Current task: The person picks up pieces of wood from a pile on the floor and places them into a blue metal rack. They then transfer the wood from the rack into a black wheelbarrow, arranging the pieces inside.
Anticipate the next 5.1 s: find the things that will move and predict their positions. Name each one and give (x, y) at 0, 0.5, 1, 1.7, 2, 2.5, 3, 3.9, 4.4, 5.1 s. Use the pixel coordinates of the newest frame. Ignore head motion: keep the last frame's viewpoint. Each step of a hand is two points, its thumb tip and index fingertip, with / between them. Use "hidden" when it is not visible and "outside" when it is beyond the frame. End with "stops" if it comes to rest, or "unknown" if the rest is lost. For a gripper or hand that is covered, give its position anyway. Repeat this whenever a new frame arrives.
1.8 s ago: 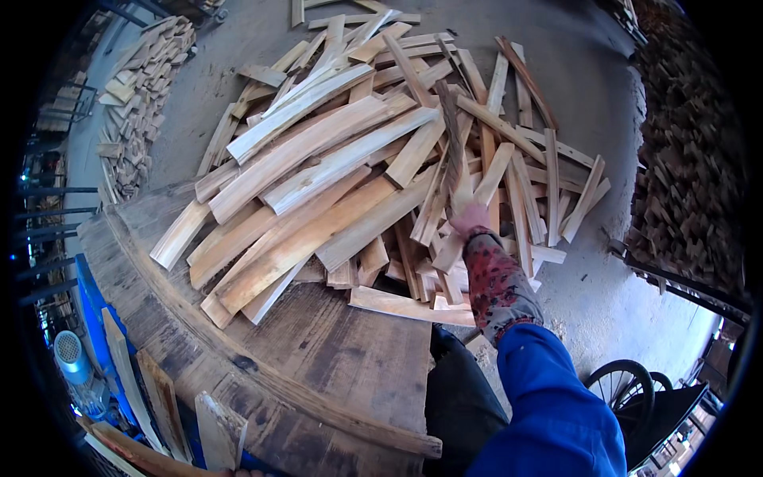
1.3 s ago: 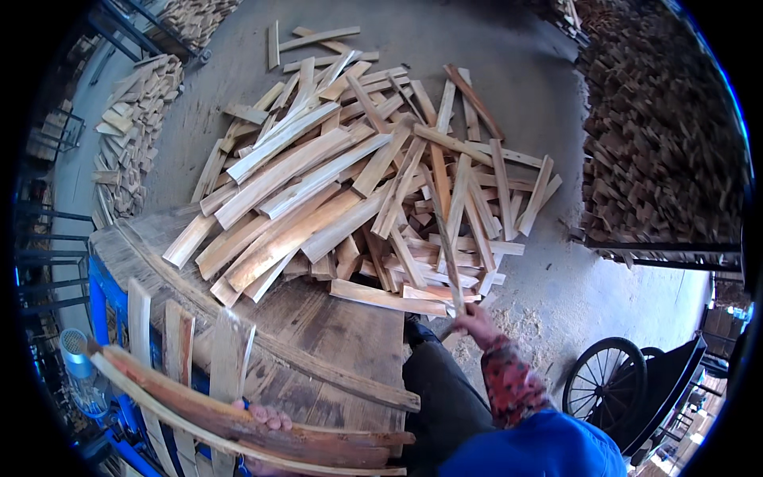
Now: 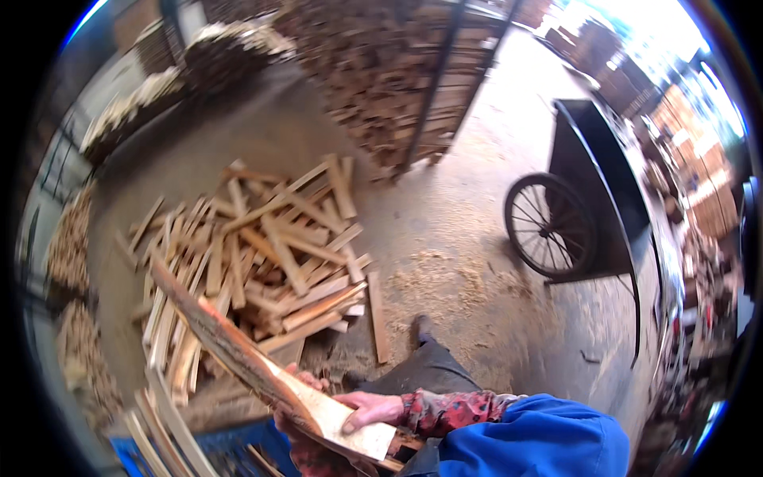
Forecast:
bundle of bark-covered slabs: (272, 376) (429, 253) (616, 154) hidden hidden hidden hidden hidden hidden hidden
wide tan board: (179, 427) (179, 427) (179, 427) (179, 427) (179, 427) (179, 427) (179, 427) (184, 461) (122, 427) hidden
long light wood board: (156, 463) (156, 463) (156, 463) (156, 463) (156, 463) (156, 463) (156, 463) (156, 463) (156, 463) (170, 473)
left hand: (277, 403)/(292, 362) (409, 274)/(422, 279) (606, 150)/(588, 140) (382, 393)/(370, 395) (394, 403)/(380, 403) outside outside outside outside outside
right hand: (345, 430)/(322, 413) (449, 336)/(428, 319) (628, 183)/(611, 172) (460, 324)/(461, 330) (417, 289)/(415, 288) (334, 376)/(328, 367) (207, 402)/(178, 402) (177, 417)/(154, 426) (115, 377)/(99, 372) (159, 418)/(138, 428)

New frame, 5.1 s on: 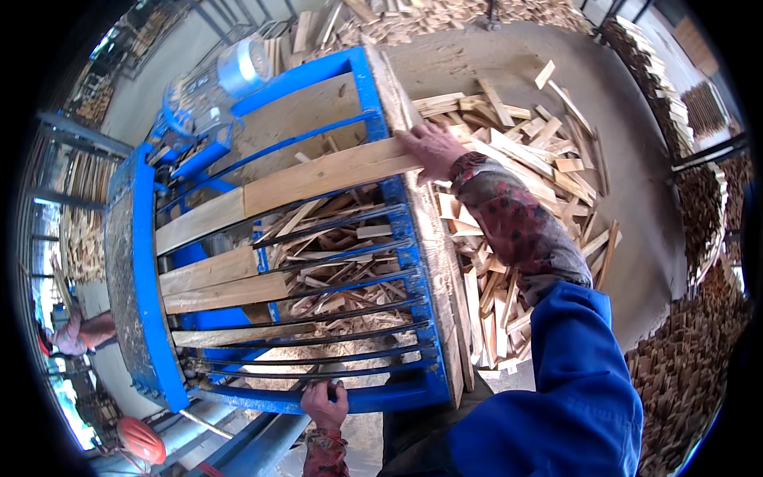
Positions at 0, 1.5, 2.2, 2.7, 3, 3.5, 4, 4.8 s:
left hand: (337, 385)/(331, 384) (331, 376)/(328, 374) (397, 384)/(389, 379) (459, 374)/(464, 361) (464, 372)/(467, 360) (465, 371)/(470, 358) (462, 368)/(469, 358) (478, 367)/(477, 359)
right hand: (419, 178)/(398, 134) (467, 369)/(470, 367) (481, 342)/(483, 341) (485, 377)/(486, 377) (461, 399)/(460, 400) (454, 401)/(455, 399) (456, 399)/(457, 398) (478, 372)/(478, 371)

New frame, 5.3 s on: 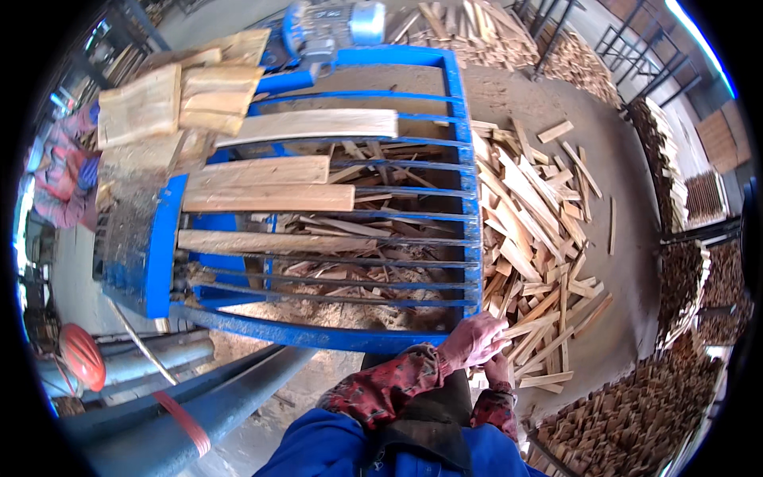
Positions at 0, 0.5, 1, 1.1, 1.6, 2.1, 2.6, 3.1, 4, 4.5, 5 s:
narrow tapered wood strip: (277, 243) (277, 243) (264, 242) (259, 243) (316, 288) (330, 360) (320, 373) (311, 358) (315, 349) (326, 351) (330, 352)
pale whitish board: (310, 124) (310, 124) (310, 124) (310, 124) (310, 124) (310, 124) (454, 111) (566, 131) hidden hidden hidden
pair of tan boards: (265, 186) (265, 186) (265, 186) (265, 186) (265, 186) (265, 186) (265, 186) (265, 186) (265, 186) (419, 198) (411, 194)
left hand: (504, 341)/(503, 329) (402, 352)/(394, 342) (373, 369)/(365, 364) (367, 366)/(360, 361) (312, 353)/(336, 332) (310, 337)/(320, 320) (332, 356)/(328, 348) (330, 343)/(326, 337) (332, 333)/(326, 327) (336, 335)/(333, 331) (335, 334)/(332, 329)
right hand: (483, 352)/(482, 351) (419, 265)/(418, 248) (359, 251)/(368, 232) (345, 248)/(354, 234) (441, 324)/(436, 319) (464, 223)/(463, 193) (504, 125)/(502, 86) (516, 245)/(520, 247) (478, 315)/(477, 316) (517, 232)/(524, 205) (486, 225)/(470, 170)

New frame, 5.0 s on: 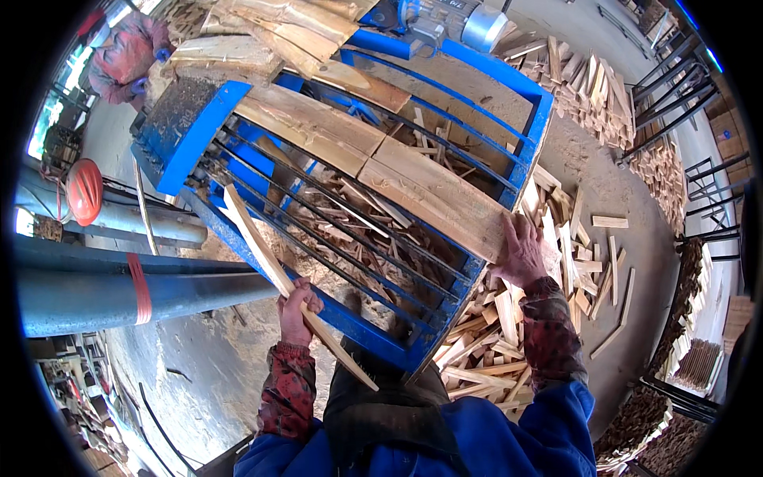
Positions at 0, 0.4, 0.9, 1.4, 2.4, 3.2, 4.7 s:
pair of tan boards: (444, 203) (470, 217) hidden hidden hidden hidden hidden
pair of yellowish boards: (310, 128) (310, 128) (310, 128) (310, 128) (516, 231) (518, 244) hidden
tan board with dark edge: hidden hidden hidden (256, 115) (256, 115) (256, 115) (483, 245)
right hand: (492, 270)/(505, 213) (520, 275)/(528, 218) (541, 340)/(555, 335) (520, 308)/(531, 299) (536, 278)/(555, 275) (481, 264)/(503, 244) (549, 317)/(564, 294)

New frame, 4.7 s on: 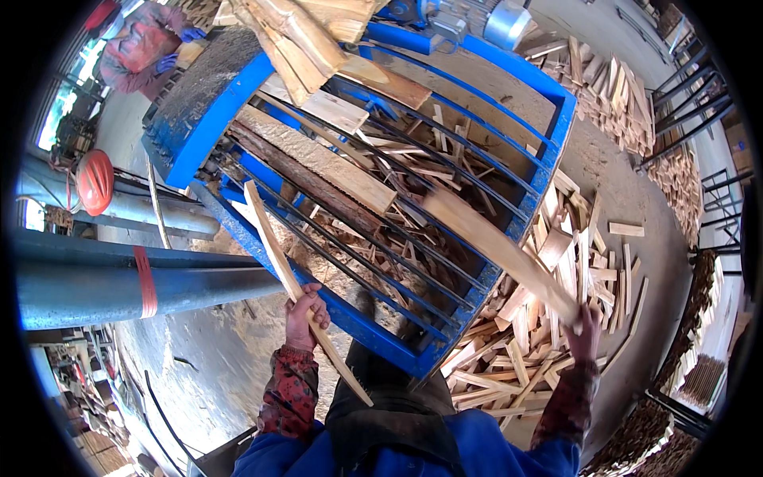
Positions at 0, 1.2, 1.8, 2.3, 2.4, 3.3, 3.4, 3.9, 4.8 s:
narrow tapered wood strip: (299, 301) (271, 290) (254, 298) (268, 291) (271, 297) (298, 311) (307, 315) (313, 312) (354, 293)
dark bark-covered strip: (304, 179) (320, 171) (320, 164) (323, 247) (326, 254) (324, 289) (324, 294) (324, 292) (361, 265)
brown edge strip: hidden hidden hidden (347, 102) (347, 102) (347, 102) (347, 102) (502, 186) (462, 236)
left hand: (311, 293)/(317, 287) (289, 296)/(294, 288) (269, 301)/(274, 292) (270, 297)/(296, 270) (275, 305)/(306, 275) (326, 323)/(338, 301) (330, 325)/(340, 300) (341, 327)/(349, 304) (388, 316)/(392, 289)
right hand: (563, 328)/(580, 305) (372, 231)/(400, 209) (405, 242)/(406, 264) (398, 361)/(390, 350) (391, 374)/(384, 365) (404, 380)/(412, 366) (446, 354)/(458, 341) (560, 251)/(572, 233) (473, 362)/(487, 348)

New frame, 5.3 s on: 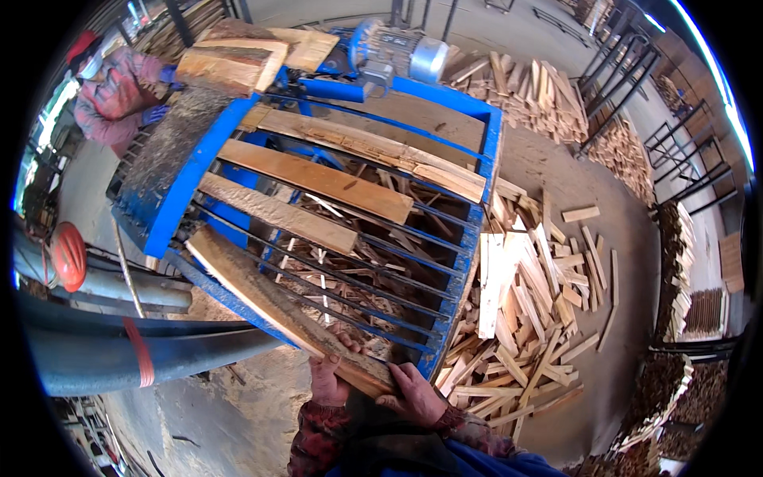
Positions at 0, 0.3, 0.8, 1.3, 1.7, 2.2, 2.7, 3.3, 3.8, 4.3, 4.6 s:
narrow tapered wood strip: (292, 330) (300, 340) (310, 347) (310, 345) (309, 346) (312, 348) (306, 351) (276, 327) (313, 339) (388, 388) (407, 398)
dark bark-covered strip: (300, 320) (312, 332) (318, 338) (319, 338) (318, 340) (323, 343) (316, 346) (288, 323) (324, 341) (395, 391) (410, 404)
brown edge strip: (305, 315) (311, 330) (319, 337) (319, 340) (317, 343) (311, 344) (298, 342) (282, 315) (307, 294) (371, 317) (398, 334)
cracked rough board: (372, 151) (372, 151) (394, 156) (436, 173) (480, 192) (503, 252) (471, 262) (483, 293) (480, 384) (444, 444) (385, 466)
left hand: (334, 355)/(338, 327) (328, 353)/(325, 330) (331, 354)/(328, 338) (329, 351)/(328, 336) (323, 351)/(325, 334) (316, 344)/(327, 336) (316, 347)/(321, 335) (294, 341)/(305, 319) (325, 340)/(340, 330) (396, 393)/(406, 385) (416, 401)/(413, 401)
right hand: (381, 399)/(392, 363) (476, 282)/(489, 259) (498, 203)/(490, 177) (538, 243)/(531, 225) (580, 270)/(581, 268) (549, 343)/(550, 336) (483, 344)/(480, 343) (461, 373)/(463, 381) (422, 431)/(417, 431) (398, 457)/(393, 457) (359, 461)/(349, 460)

